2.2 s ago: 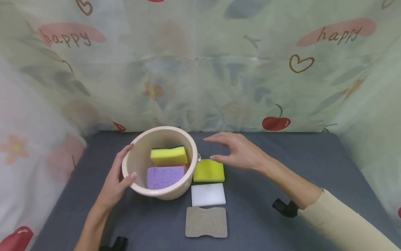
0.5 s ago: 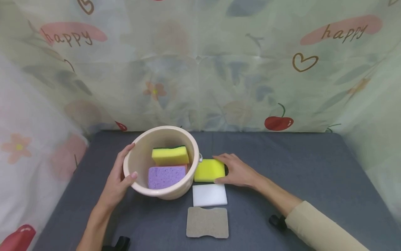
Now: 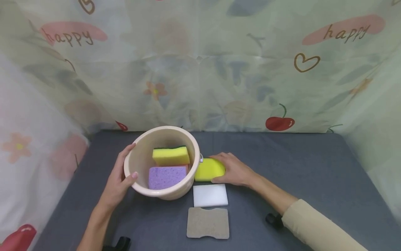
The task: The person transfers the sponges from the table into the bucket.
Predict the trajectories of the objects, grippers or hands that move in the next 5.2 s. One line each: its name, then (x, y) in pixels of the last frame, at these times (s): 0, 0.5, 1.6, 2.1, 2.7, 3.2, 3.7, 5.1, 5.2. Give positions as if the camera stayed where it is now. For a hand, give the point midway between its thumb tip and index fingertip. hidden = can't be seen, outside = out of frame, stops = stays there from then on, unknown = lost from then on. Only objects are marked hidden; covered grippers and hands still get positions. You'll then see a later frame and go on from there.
bright yellow sponge: (210, 169) (215, 167) (229, 155) (227, 143) (215, 141) (194, 145) (177, 155) (158, 167) (159, 168)
right hand: (210, 167) (215, 165) (228, 154) (227, 144) (215, 141) (196, 144) (180, 154) (163, 163) (163, 164)

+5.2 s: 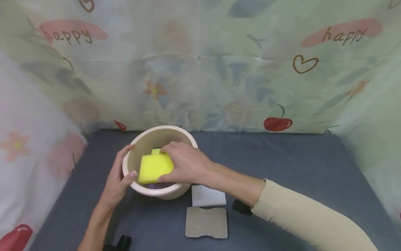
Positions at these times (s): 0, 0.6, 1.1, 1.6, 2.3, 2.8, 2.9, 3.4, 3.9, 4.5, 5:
bright yellow sponge: (158, 168) (164, 175) stops
white sponge: (209, 196) (209, 196) (209, 196) (209, 196) (209, 196) (209, 196) (209, 196) (209, 196) (208, 195) (210, 192) (214, 188)
right hand: (162, 164) (165, 153) (185, 145) (198, 148) (213, 165) (218, 177) (219, 180) (218, 190) (215, 190) (216, 188) (220, 184)

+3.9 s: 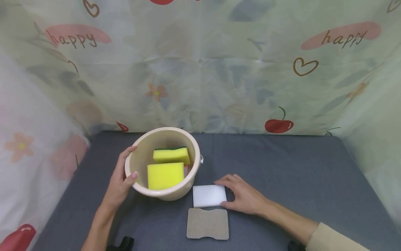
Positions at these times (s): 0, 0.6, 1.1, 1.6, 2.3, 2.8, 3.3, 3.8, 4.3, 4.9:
white sponge: (210, 196) (212, 193) (215, 189) (218, 186) (217, 183) (207, 175) (195, 160) (181, 151) (169, 147) (162, 145)
right hand: (217, 191) (217, 189) (221, 186) (224, 183) (225, 178) (215, 171) (204, 158) (191, 150) (179, 146) (173, 144)

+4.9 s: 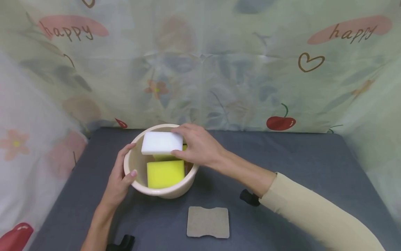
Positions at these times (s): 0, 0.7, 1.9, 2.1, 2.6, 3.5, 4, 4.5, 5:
gray contoured sponge: (208, 222) (208, 222) (208, 222) (208, 222) (208, 222) (208, 222) (208, 222) (204, 228) (198, 231)
right hand: (174, 142) (172, 143) (205, 155) (211, 161) (219, 175) (213, 204) (210, 216) (204, 224) (199, 224)

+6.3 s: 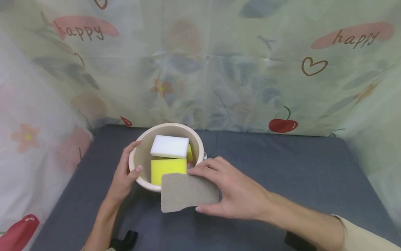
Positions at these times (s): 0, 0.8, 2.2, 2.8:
gray contoured sponge: (190, 192) (176, 164) (165, 168) (166, 168)
right hand: (193, 189) (180, 161) (167, 162) (173, 158)

